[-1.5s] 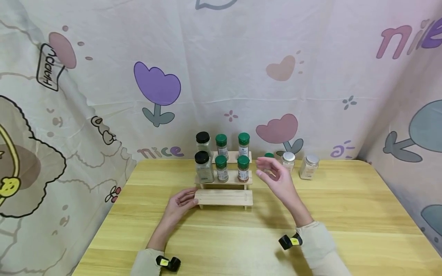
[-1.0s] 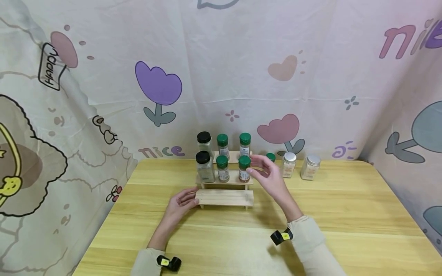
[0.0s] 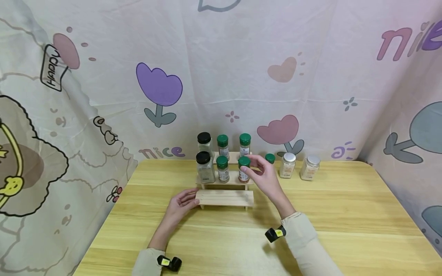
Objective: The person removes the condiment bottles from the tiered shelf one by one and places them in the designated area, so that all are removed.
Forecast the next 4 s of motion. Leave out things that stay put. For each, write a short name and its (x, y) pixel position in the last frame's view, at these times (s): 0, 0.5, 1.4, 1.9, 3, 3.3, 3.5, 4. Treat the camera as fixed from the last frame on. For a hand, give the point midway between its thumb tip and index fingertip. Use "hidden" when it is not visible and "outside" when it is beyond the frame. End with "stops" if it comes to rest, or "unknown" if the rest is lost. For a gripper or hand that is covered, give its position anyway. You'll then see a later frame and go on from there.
green-capped jar of reddish spice: (244, 169) (246, 169) (251, 175) (258, 178) (275, 177) (276, 178) (275, 179) (272, 179)
right hand: (240, 164) (241, 164) (248, 169) (254, 173) (274, 171) (274, 172) (273, 173) (270, 175)

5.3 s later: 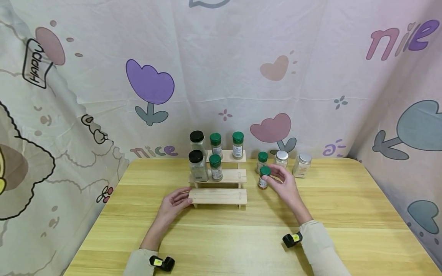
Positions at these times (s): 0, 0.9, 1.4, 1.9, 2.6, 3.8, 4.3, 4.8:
right hand: (263, 172) (263, 168) (255, 172) (237, 175) (219, 165) (209, 161) (210, 163) (214, 168)

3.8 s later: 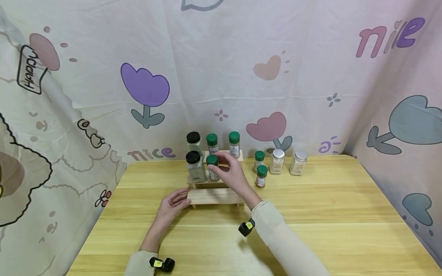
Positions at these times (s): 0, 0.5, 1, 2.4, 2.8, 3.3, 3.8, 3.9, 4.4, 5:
green-capped jar of gray spice: (213, 167) (214, 168) (218, 174) (246, 183) (257, 180) (272, 177) (279, 175) (280, 175) (280, 176) (280, 179)
right hand: (206, 162) (207, 163) (211, 168) (242, 178) (255, 176) (270, 172) (278, 170) stops

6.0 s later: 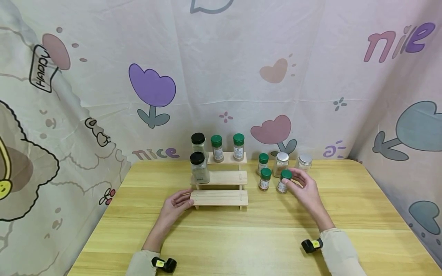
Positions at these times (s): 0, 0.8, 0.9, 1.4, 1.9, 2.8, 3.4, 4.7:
right hand: (283, 175) (286, 170) (284, 171) (270, 175) (253, 176) (222, 168) (206, 162) (194, 160)

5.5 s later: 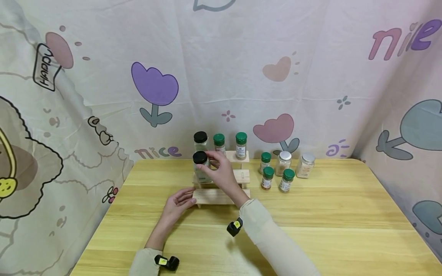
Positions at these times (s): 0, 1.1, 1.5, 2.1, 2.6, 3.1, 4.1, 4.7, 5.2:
black-capped square glass jar: (202, 167) (206, 171) (210, 173) (217, 175) (225, 179) (233, 183) (255, 185) (269, 184) (278, 182)
right hand: (195, 160) (198, 164) (203, 165) (210, 169) (218, 173) (228, 176) (252, 179) (268, 178) (279, 176)

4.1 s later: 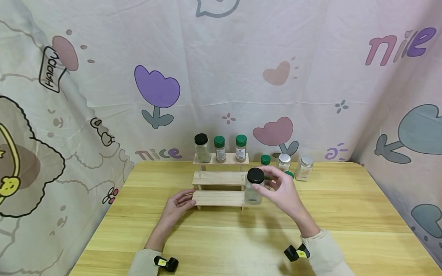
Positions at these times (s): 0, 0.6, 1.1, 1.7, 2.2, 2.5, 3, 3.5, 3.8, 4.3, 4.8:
black-capped square glass jar: (254, 186) (268, 185) (277, 184) (289, 180) (299, 177) (305, 177) (309, 177) (309, 178) (309, 179) (308, 182) (308, 183)
right hand: (251, 180) (267, 179) (278, 178) (292, 174) (302, 172) (307, 171) (311, 171) (312, 174) (310, 175) stops

